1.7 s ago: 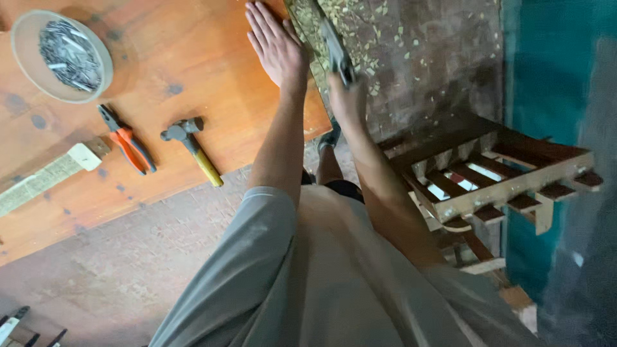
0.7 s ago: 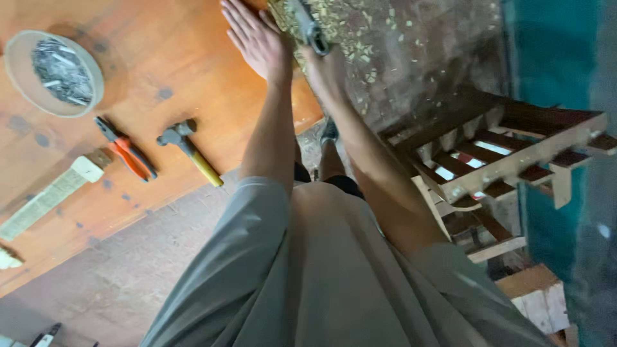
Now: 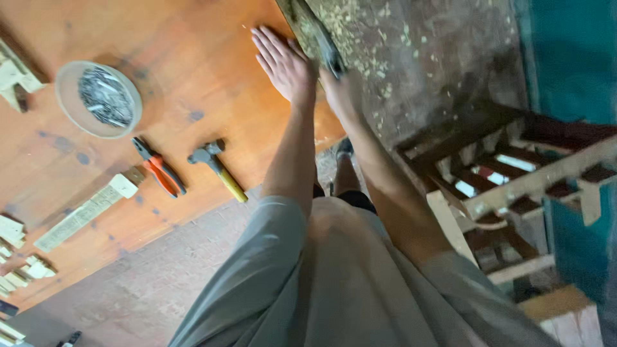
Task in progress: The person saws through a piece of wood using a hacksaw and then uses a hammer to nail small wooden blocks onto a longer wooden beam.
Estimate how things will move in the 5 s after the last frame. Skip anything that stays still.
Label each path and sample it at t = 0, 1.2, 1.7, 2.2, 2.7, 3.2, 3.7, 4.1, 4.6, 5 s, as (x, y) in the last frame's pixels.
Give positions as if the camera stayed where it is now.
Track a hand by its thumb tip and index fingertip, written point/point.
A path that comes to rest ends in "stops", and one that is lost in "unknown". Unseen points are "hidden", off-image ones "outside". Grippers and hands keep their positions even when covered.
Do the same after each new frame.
hacksaw: (316, 31) (376, 40) (448, 101) (289, 94) (273, 71) (263, 113) stops
pale flat wood piece: hidden hidden (272, 92) (238, 89) stops
left hand: (289, 41)/(261, 28) (291, 41)/(264, 30) (284, 106)/(265, 99) (237, 100)/(226, 101) (259, 210)/(256, 201) (261, 253)/(260, 245) (211, 256)/(213, 251) (163, 255)/(164, 251) (196, 259)/(199, 255) (171, 266)/(175, 261)
right hand: (321, 69)/(334, 87) (367, 83)/(368, 93) (432, 156)/(438, 179) (329, 159)/(331, 161) (312, 142)/(313, 130) (322, 163)/(319, 157) (351, 200)/(360, 197) (280, 207)/(289, 199) (287, 189)/(293, 183) (228, 177)/(241, 169)

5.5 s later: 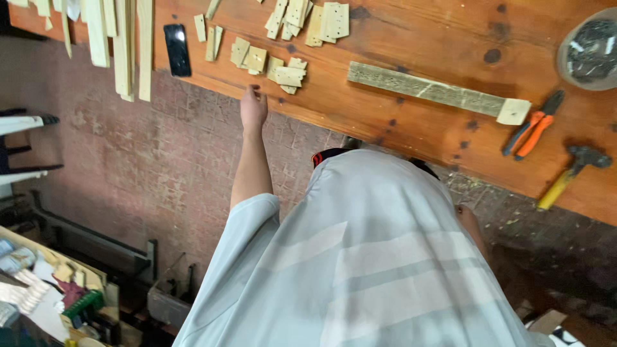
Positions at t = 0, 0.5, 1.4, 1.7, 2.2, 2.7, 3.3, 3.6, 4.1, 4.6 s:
small drilled wooden block: (240, 52) (239, 52) (251, 53) (427, 92) (475, 110) (485, 107) stops
left hand: (262, 96)/(259, 89) (236, 62)/(230, 70) (247, 65)/(242, 69) (412, 101)/(408, 99) (465, 122)/(457, 124) (470, 125)/(479, 87) (482, 121)/(478, 81) (481, 121)/(483, 90) stops
right hand: (454, 210)/(454, 209) (438, 210)/(445, 214) (439, 161)/(445, 162) (443, 114)/(438, 113) (474, 124)/(468, 122) (484, 149)/(478, 151) (591, 68)/(593, 69) (571, 64)/(571, 67) (586, 56)/(590, 61) (494, 124)/(494, 125)

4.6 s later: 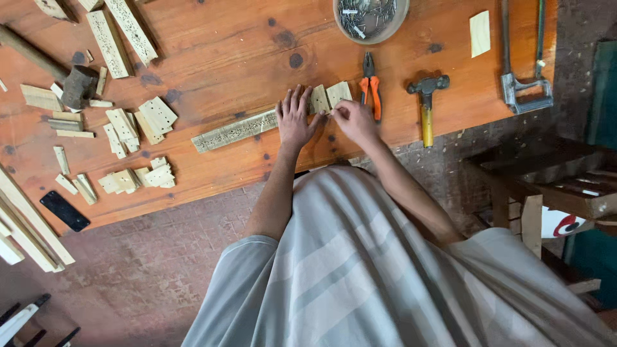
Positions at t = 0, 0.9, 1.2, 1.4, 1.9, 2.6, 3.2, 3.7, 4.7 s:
yellow-handled hammer: (426, 106) (426, 106) (426, 106) (426, 106) (426, 106) (426, 106) (426, 106) (427, 98) (343, 102)
small metal nail: (330, 114) (324, 101) (324, 102) (323, 102) (320, 104) (321, 102) hidden hidden hidden
left hand: (324, 112)/(310, 87) (323, 112)/(311, 87) (324, 113)/(311, 87) (324, 113)/(311, 87) (324, 114)/(311, 88) (322, 111)/(310, 88) (330, 119)/(304, 83) (259, 127)/(239, 108) (256, 127)/(241, 115)
right hand: (332, 112)/(333, 112) (327, 102)/(324, 99) (328, 104)/(325, 101) (327, 104)/(325, 102) (323, 103)/(320, 102) (322, 103)/(323, 101) (375, 106)/(376, 100) (421, 111)/(434, 109) (347, 116)/(357, 118)

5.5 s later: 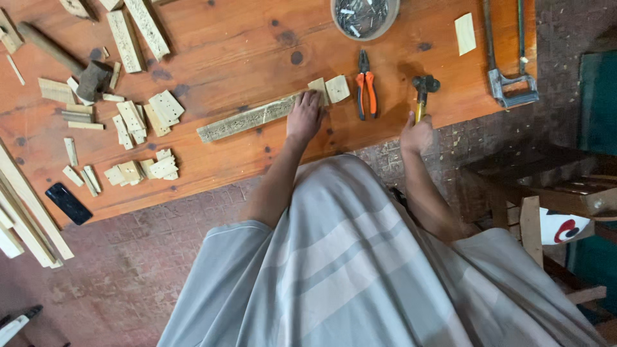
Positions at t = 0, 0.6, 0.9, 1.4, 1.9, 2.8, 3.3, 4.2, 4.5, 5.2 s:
yellow-handled hammer: (422, 98) (421, 101) (414, 109) stops
small drilled wooden block: hidden hidden hidden hidden hidden hidden hidden (128, 171) (129, 172) (290, 106)
left hand: (324, 109)/(320, 94) (320, 111)/(318, 95) (293, 111)/(270, 97) (289, 120)/(267, 103) (294, 122)/(267, 106) (292, 126)/(268, 106) (263, 141)/(242, 124) (150, 172)/(126, 170) (146, 174)/(121, 173) (294, 119)/(281, 99)
right hand: (411, 112)/(419, 120) (413, 111)/(427, 106) (403, 36)/(407, 32) (380, 5)/(378, 2) (375, 20)/(375, 20) (365, 10)/(374, 8) (360, 90)/(360, 95) (305, 142)/(306, 140) (306, 144)/(305, 142) (322, 148)/(326, 147)

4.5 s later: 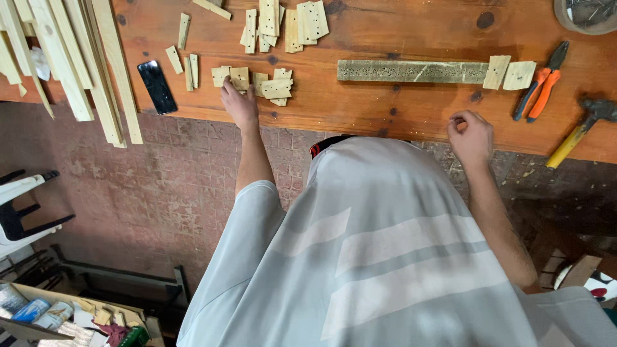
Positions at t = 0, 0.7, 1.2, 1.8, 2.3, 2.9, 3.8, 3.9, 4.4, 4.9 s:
small drilled wooden block: (239, 79) (468, 75) (474, 76) (476, 77) (480, 76) (473, 76) stops
small metal nail: hidden hidden hidden hidden (492, 97) (475, 77) stops
left hand: (253, 88)/(230, 77) (451, 91)/(454, 63) (457, 91)/(453, 60) (454, 92)/(452, 62) (460, 90)/(457, 61) (458, 89)/(453, 63) (460, 89)/(456, 62) (459, 88)/(458, 61) (458, 91)/(455, 56) (408, 66)/(394, 41)
right hand: (450, 123)/(451, 120) (464, 133)/(465, 134) (493, 138)/(493, 140) (516, 123)/(509, 119) (495, 97)/(494, 93) (476, 80)/(473, 77) (466, 77)/(467, 78) (467, 76)/(468, 76) (518, 90)/(512, 96) (553, 140)/(572, 146)

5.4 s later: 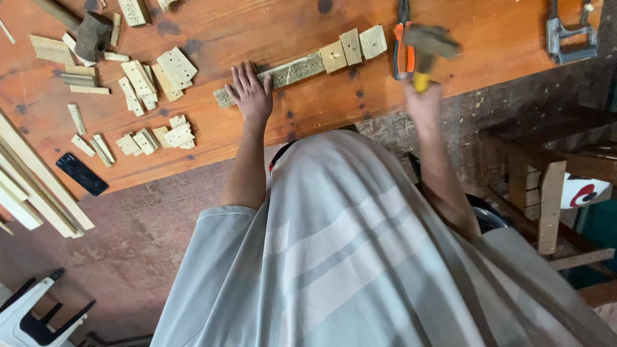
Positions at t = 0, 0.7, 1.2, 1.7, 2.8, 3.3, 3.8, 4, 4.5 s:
yellow-handled hammer: (425, 63) (365, 56) (446, 57) (458, 58) (443, 40) (452, 43) stops
left hand: (269, 76)/(247, 63) (275, 77)/(256, 64) (333, 75)/(334, 55) (334, 64)/(337, 61) (302, 114)/(296, 100) (246, 177)/(242, 173) (128, 166)/(120, 147) (122, 159)/(114, 136) (144, 133)/(121, 136)
right hand: (402, 76)/(407, 86) (373, 73)/(379, 83) (430, 72)/(436, 87) (441, 79)/(456, 83) (425, 62)/(439, 64) (444, 65)/(457, 69) (386, 115)/(396, 113) (369, 131)/(377, 126) (346, 120)/(357, 109)

